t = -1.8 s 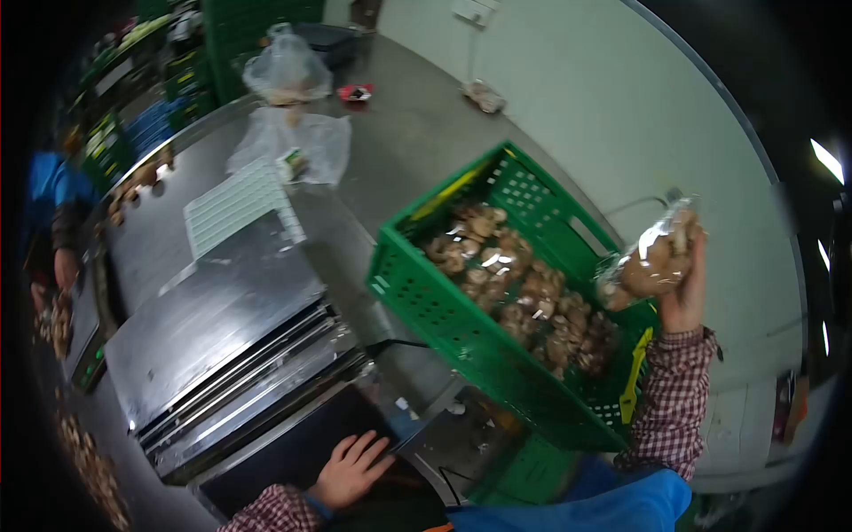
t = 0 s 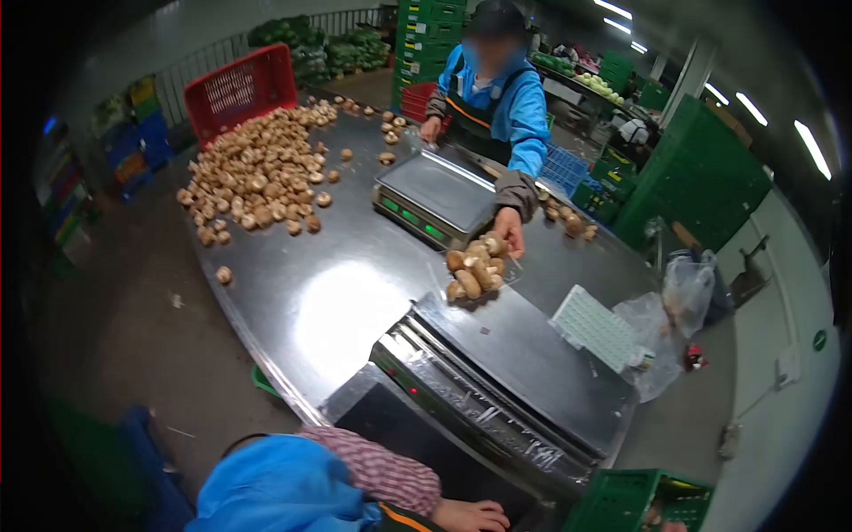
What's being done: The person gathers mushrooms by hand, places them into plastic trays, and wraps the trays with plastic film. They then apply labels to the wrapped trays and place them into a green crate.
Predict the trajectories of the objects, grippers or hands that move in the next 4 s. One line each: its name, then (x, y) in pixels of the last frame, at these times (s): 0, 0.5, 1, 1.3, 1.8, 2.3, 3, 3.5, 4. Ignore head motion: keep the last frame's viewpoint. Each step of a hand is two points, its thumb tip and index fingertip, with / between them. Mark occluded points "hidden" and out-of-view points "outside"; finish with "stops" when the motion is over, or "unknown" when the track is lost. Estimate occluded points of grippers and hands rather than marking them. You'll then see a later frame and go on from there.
clear tray of mushrooms: (477, 270) (483, 264) (531, 361) (515, 343) (528, 356) (527, 355) (535, 370) stops
single brown mushroom: hidden hidden hidden hidden (490, 401) (550, 354) hidden hidden hidden
clear plastic wrapping film: hidden hidden hidden hidden hidden hidden (487, 406) (491, 413) (558, 344)
left hand: outside (489, 305)/(468, 237) (495, 369)/(547, 327) (493, 357)/(520, 278) (503, 356)/(512, 305) (508, 323)/(515, 311) (495, 365)/(522, 320) (444, 378)/(427, 374) (548, 290)/(558, 300)
right hand: (663, 528)/outside (516, 246)/(525, 220) (553, 349)/(565, 334) (530, 326)/(541, 297) (492, 411)/(516, 386) (533, 371)/(550, 353) (560, 399)/(579, 374) (544, 459)/(550, 468) (610, 348)/(607, 342)

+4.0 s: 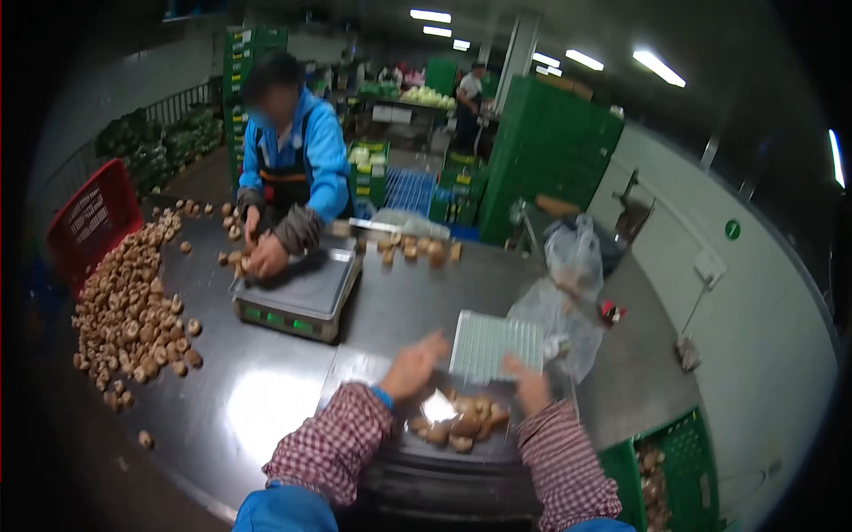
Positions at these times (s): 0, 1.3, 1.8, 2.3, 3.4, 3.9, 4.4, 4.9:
clear tray of mushrooms: (459, 419) hidden hidden (458, 519) (480, 409) stops
sheet of sticker labels: (497, 347) (497, 347) (497, 347) (497, 347) hidden hidden (692, 322) hidden

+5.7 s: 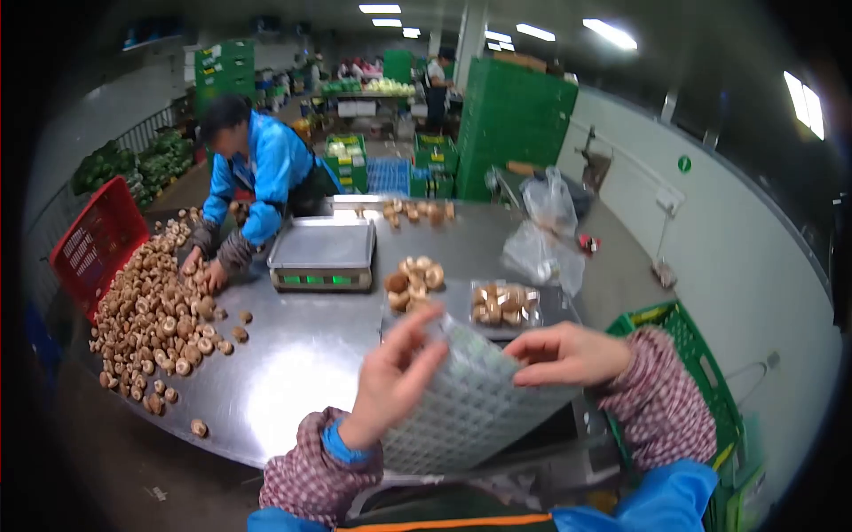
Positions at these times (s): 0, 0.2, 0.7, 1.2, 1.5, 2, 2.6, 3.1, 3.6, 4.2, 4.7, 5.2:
sheet of sticker labels: (459, 396) (463, 374) (500, 378) (516, 466) (607, 503) (650, 461) (640, 432) (638, 442) (637, 403) (627, 423) (650, 408) (630, 435)
left hand: (439, 349)/(434, 310) (395, 303)/(394, 275) (434, 319)/(414, 255) (490, 411)/(481, 387) (658, 468)/(683, 435) (690, 440)/(695, 424) (666, 398)/(666, 392) (663, 394)/(666, 387) (667, 370)/(665, 362) (677, 375)/(674, 371) (680, 371)/(676, 368) (667, 382)/(664, 383)
right hand: (521, 383)/(508, 369) (556, 378)/(542, 363) (589, 346)/(579, 331) (624, 480)/(618, 455) (665, 472)/(660, 461) (699, 444)/(693, 440) (681, 395)/(680, 386) (649, 347)/(647, 349) (686, 380)/(678, 371) (688, 377)/(683, 372) (696, 366)/(690, 354) (683, 362)/(684, 355)

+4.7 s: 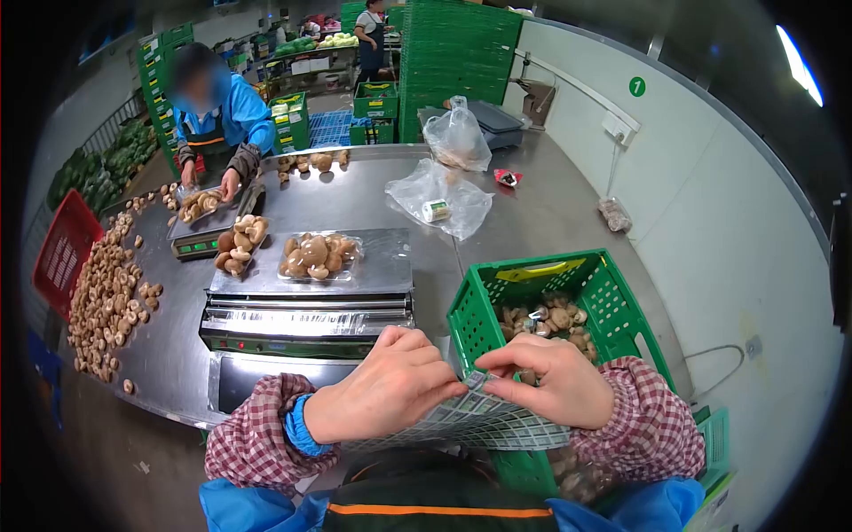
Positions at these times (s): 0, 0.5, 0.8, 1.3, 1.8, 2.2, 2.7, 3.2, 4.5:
sheet of sticker labels: (473, 419) (490, 410) (503, 418) (489, 395) (474, 421) (472, 423) (496, 426) (538, 436) (515, 377)
left hand: (453, 391)/(445, 385) (436, 402)/(444, 400) (449, 425)/(457, 417) (473, 370)/(476, 363) (495, 411)/(519, 374) (496, 402)/(487, 396) (472, 407)/(480, 400) (491, 448)/(513, 425) (472, 380)/(483, 369)
right hand: (493, 394)/(485, 366) (565, 352)/(573, 340) (552, 361)/(561, 354) (533, 408)/(529, 391) (525, 424)/(517, 408) (530, 416)/(524, 392) (594, 406)/(603, 391) (576, 485)/(579, 487) (571, 284)/(578, 271)

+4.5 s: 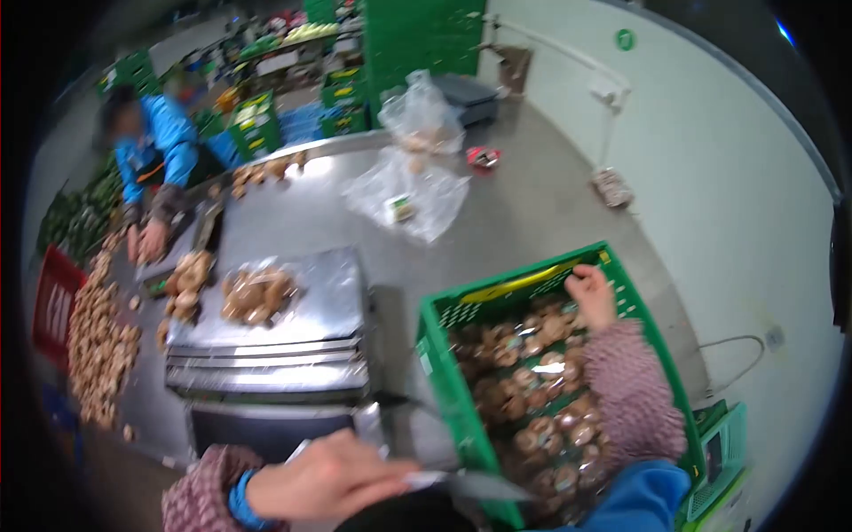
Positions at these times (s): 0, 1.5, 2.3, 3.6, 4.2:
sheet of sticker labels: (459, 483) (443, 504) outside (482, 516) (494, 515)
left hand: (400, 489)/(416, 473) (439, 522)/(453, 502) outside outside (534, 527)/(538, 516)
right hand: (563, 297)/(572, 279) (586, 348)/(590, 336) (623, 391)/(623, 389) (657, 467)/(655, 458) (623, 485)/(619, 467)

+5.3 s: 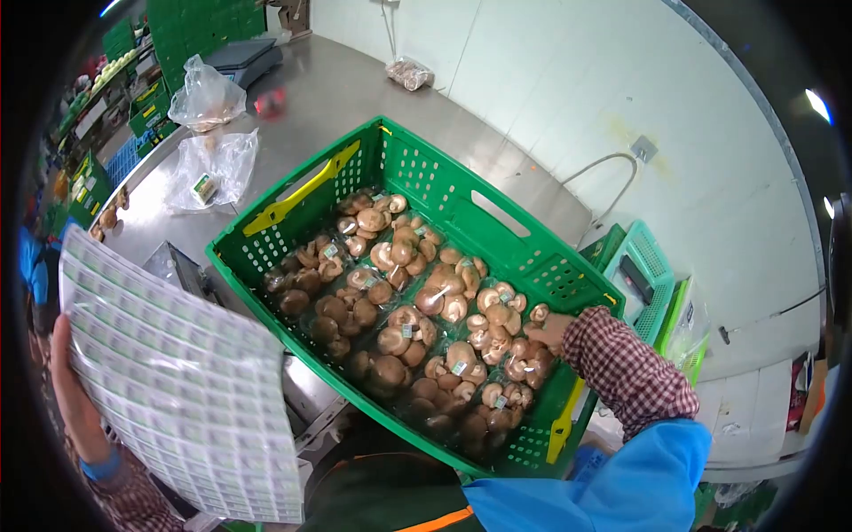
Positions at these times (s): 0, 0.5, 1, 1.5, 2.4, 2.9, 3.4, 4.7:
clear tray of mushrooms: (122, 334) (122, 334) (122, 334) (126, 333) (404, 199) hidden hidden hidden
clear tray of mushrooms: (86, 369) (86, 369) (86, 369) (88, 369) (105, 356) (119, 354) stops
sheet of sticker labels: (180, 379) (170, 169) (162, 254) stops
clear plastic wrapping film: hidden hidden hidden (164, 406) (164, 406) (164, 406) (164, 406) (115, 334)
left hand: (63, 337)/(69, 313) (81, 212)/(85, 215) unknown
right hand: (527, 331)/(546, 317) (532, 310)/(532, 300) unknown

